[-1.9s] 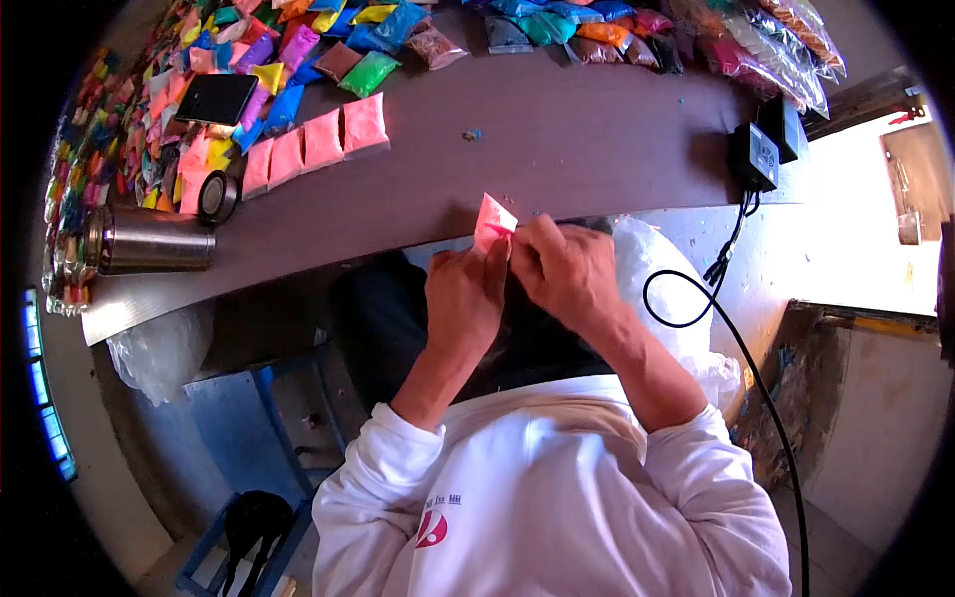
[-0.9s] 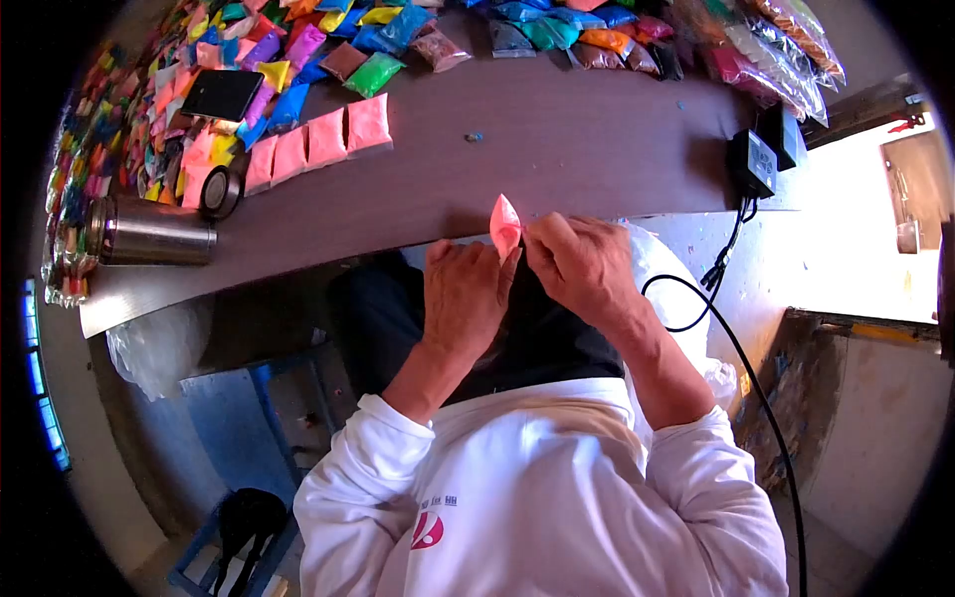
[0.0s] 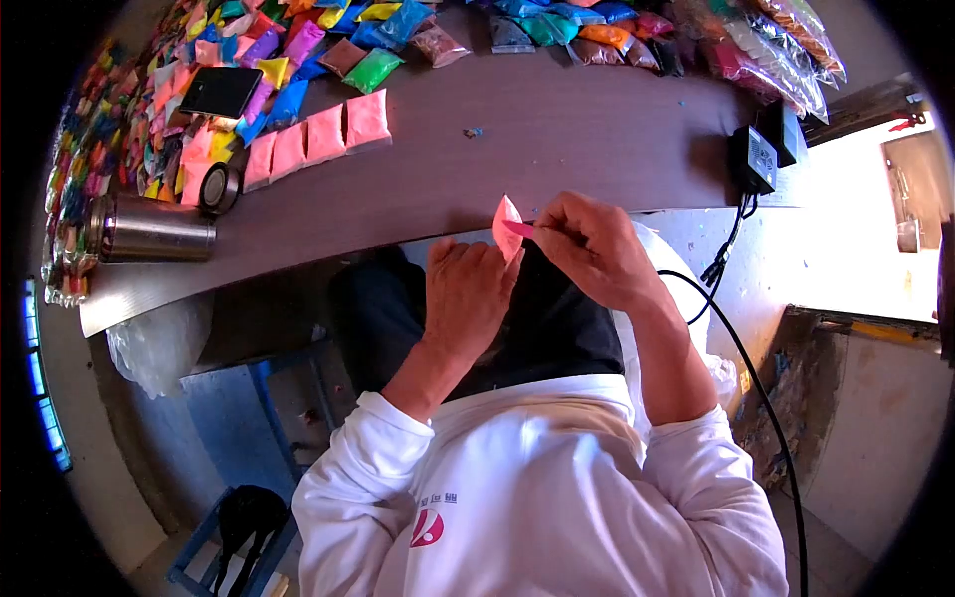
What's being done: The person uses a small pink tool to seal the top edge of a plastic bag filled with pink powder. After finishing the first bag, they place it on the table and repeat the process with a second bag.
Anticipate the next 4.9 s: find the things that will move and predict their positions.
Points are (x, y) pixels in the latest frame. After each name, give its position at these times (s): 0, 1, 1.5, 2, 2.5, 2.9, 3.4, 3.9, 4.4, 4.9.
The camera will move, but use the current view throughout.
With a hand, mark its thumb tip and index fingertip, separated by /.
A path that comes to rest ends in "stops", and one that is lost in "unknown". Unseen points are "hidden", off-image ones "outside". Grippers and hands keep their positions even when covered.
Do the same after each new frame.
small plastic bag of pink powder: (506, 228) (496, 229) (494, 228) (490, 230) (492, 229) (487, 227) (484, 231) (483, 228) (485, 229) (491, 230)
small pink plastic tool: (521, 228) (514, 225) (510, 228) (519, 206) (510, 208) (499, 227) (510, 204) (493, 228) (499, 227) (513, 213)
left hand: (515, 252)/(505, 249) (511, 248)/(496, 260) (510, 248)/(495, 258) (496, 236)/(489, 254) (502, 244)/(494, 246) (504, 241)/(492, 260) (493, 241)/(484, 264) (498, 241)/(491, 252) (501, 243)/(488, 256) (502, 245)/(489, 260)
right hand: (540, 236)/(548, 239) (535, 240)/(546, 242) (522, 241)/(536, 243) (534, 220)/(550, 223) (524, 217)/(536, 220) (515, 226)/(526, 228) (537, 214)/(545, 218) (511, 231)/(521, 234) (512, 228)/(530, 234) (534, 221)/(545, 226)

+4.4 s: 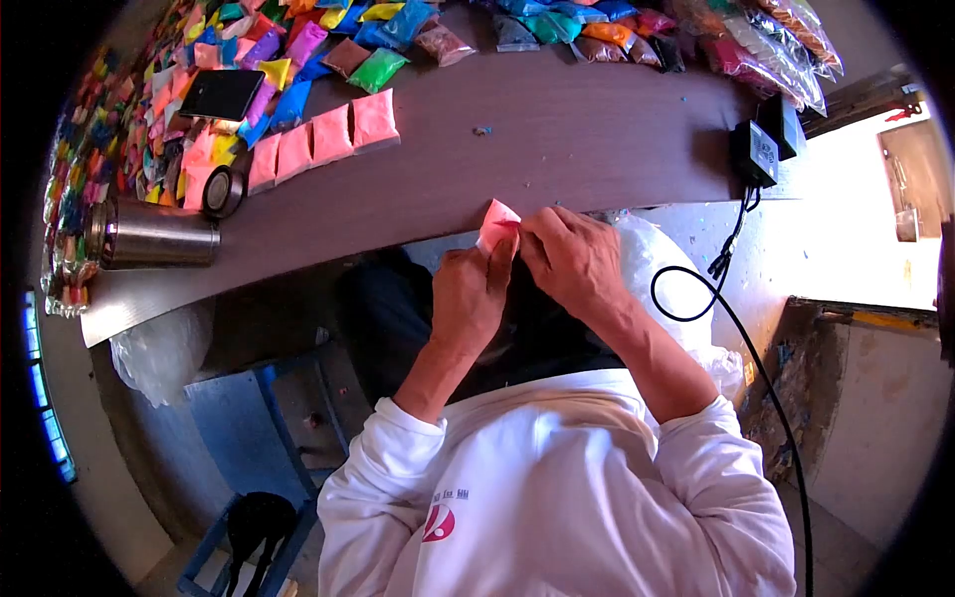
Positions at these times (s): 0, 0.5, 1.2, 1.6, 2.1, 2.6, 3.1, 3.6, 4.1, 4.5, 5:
small pink plastic tool: (512, 224) (526, 210) (522, 226) (530, 217) (520, 227) (522, 225) (519, 227) (519, 227) (519, 226) (525, 211) (517, 232)
right hand: (525, 225)/(543, 230) (546, 217)/(557, 223) (541, 235)/(552, 237) (546, 228)/(556, 231) (542, 238)/(553, 243) (540, 230)/(552, 231) (543, 229)/(554, 230) (535, 236)/(547, 240) (541, 235)/(552, 238) (544, 219)/(557, 223) (538, 241)/(549, 247)

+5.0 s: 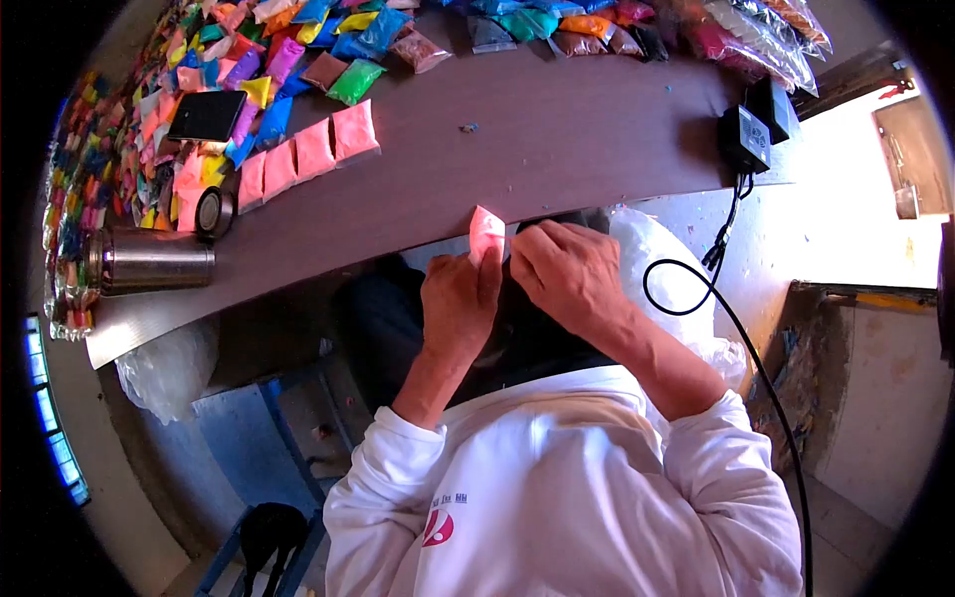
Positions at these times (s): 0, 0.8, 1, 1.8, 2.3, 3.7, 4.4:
small plastic bag of pink powder: (486, 233) (484, 234) (483, 233) (481, 235) (481, 237) (472, 243) (507, 277)
small pink plastic tool: (498, 236) (495, 237) (502, 217) (488, 219) (498, 189) hidden (515, 241)
left hand: (501, 248)/(489, 256) (497, 250)/(484, 267) (496, 253)/(483, 269) (493, 252)/(480, 273) (489, 255)/(480, 269) (496, 266)/(479, 272) (502, 308)/(490, 310)
right hand: (520, 244)/(532, 249) (510, 241)/(524, 245) (523, 221)/(536, 229) (511, 222)/(521, 225) (518, 196)/(529, 201) (483, 244)/(504, 256) (526, 260)/(527, 268)

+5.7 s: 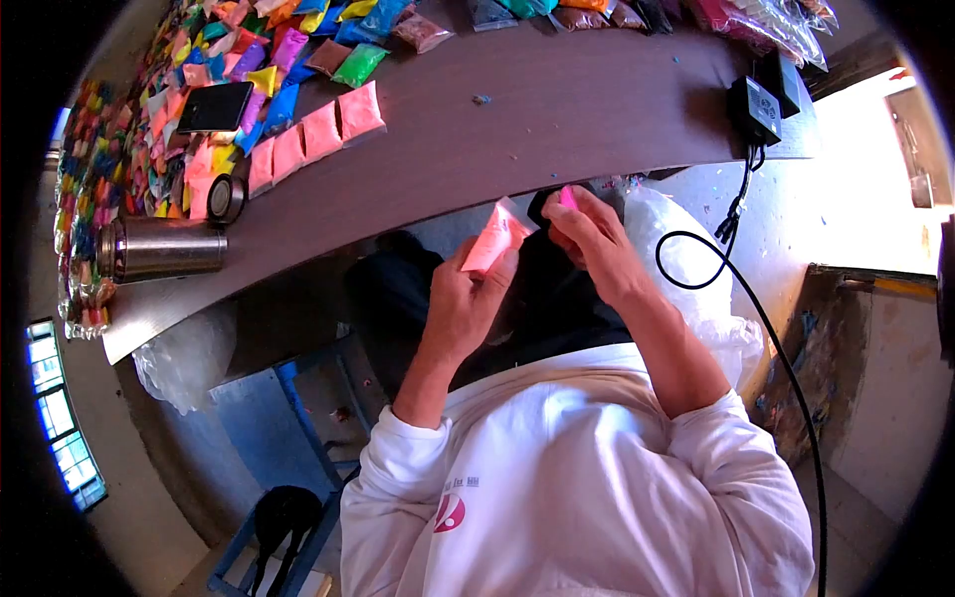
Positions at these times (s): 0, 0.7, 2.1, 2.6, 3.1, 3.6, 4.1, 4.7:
small plastic bag of pink powder: (497, 237) (479, 212) (474, 210) (474, 208) (474, 197) (479, 198) (483, 198) (492, 198)
small pink plastic tool: (567, 199) (496, 189) (490, 182) (490, 178) (487, 181) (493, 188) (497, 185) (509, 189)
left hand: (516, 250)/(509, 247) (496, 212)/(506, 233) (492, 210)/(500, 229) (492, 210)/(499, 228) (487, 199)/(511, 219) (492, 202)/(511, 221) (493, 204)/(511, 221) (501, 207)/(508, 223)
right hand: (553, 205)/(546, 213) (510, 191)/(525, 199) (503, 186)/(519, 193) (506, 181)/(514, 179) (506, 196)/(509, 179) (512, 190)/(521, 194) (509, 192)/(528, 201) (523, 194)/(541, 203)

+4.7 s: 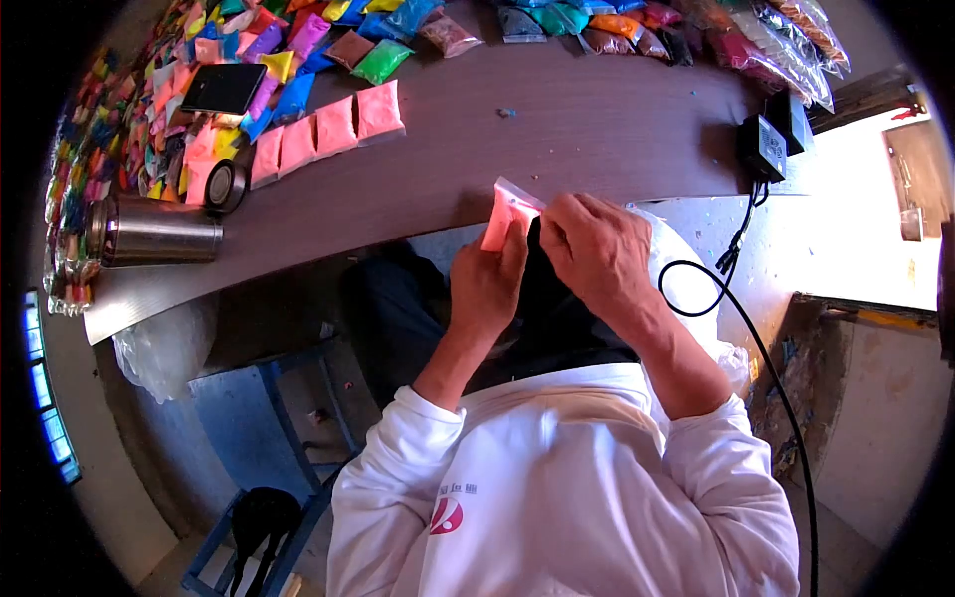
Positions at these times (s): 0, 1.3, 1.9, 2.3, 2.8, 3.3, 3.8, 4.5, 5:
left hand: (519, 225)/(521, 241) (531, 225)/(519, 231) (534, 227)/(520, 229) (543, 232)/(526, 229) (539, 239)/(525, 232) (541, 232)/(525, 230) (537, 236)/(521, 230) (539, 230)/(525, 232) (537, 239)/(522, 246)
right hand: (546, 215)/(563, 226) (540, 194)/(552, 200) (556, 212)/(569, 217) (555, 223)/(566, 226) (550, 231)/(566, 241) (556, 214)/(568, 221) (549, 219)/(562, 226) (560, 219)/(570, 224) (552, 229)/(561, 233)

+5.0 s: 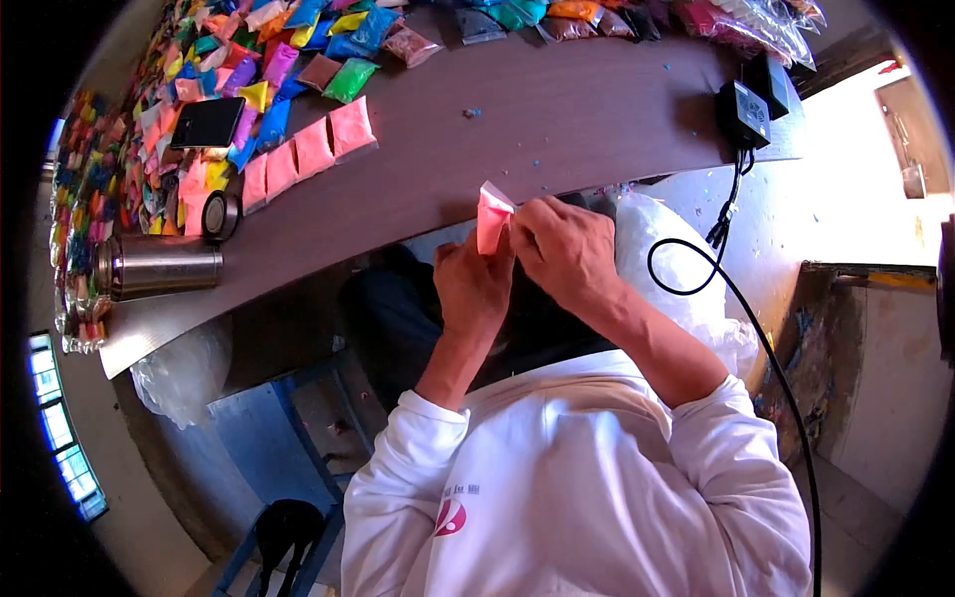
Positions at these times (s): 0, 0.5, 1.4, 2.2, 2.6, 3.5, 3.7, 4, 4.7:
small plastic bag of pink powder: (492, 218) (488, 220) (481, 223) (486, 227) (490, 225) (498, 250) (505, 228) (492, 246) (464, 228)
small pink plastic tool: (504, 210) (507, 207) (492, 217) hidden hidden (507, 211) (533, 194) (522, 213) (508, 211)
left hand: (511, 232)/(499, 241) (506, 229)/(497, 237) (499, 232)/(490, 243) (498, 237)/(484, 234) (501, 241)/(486, 248) (512, 249)/(494, 248) (516, 260)/(494, 257) (498, 272)/(503, 272) (461, 236)/(483, 260)
right hand: (522, 221)/(531, 224) (525, 212)/(539, 218) (519, 217)/(528, 225) (521, 203)/(532, 209) (508, 219)/(518, 219) (495, 217)/(507, 222) (517, 210)/(510, 214) (509, 230)/(501, 235) (530, 205)/(533, 206)

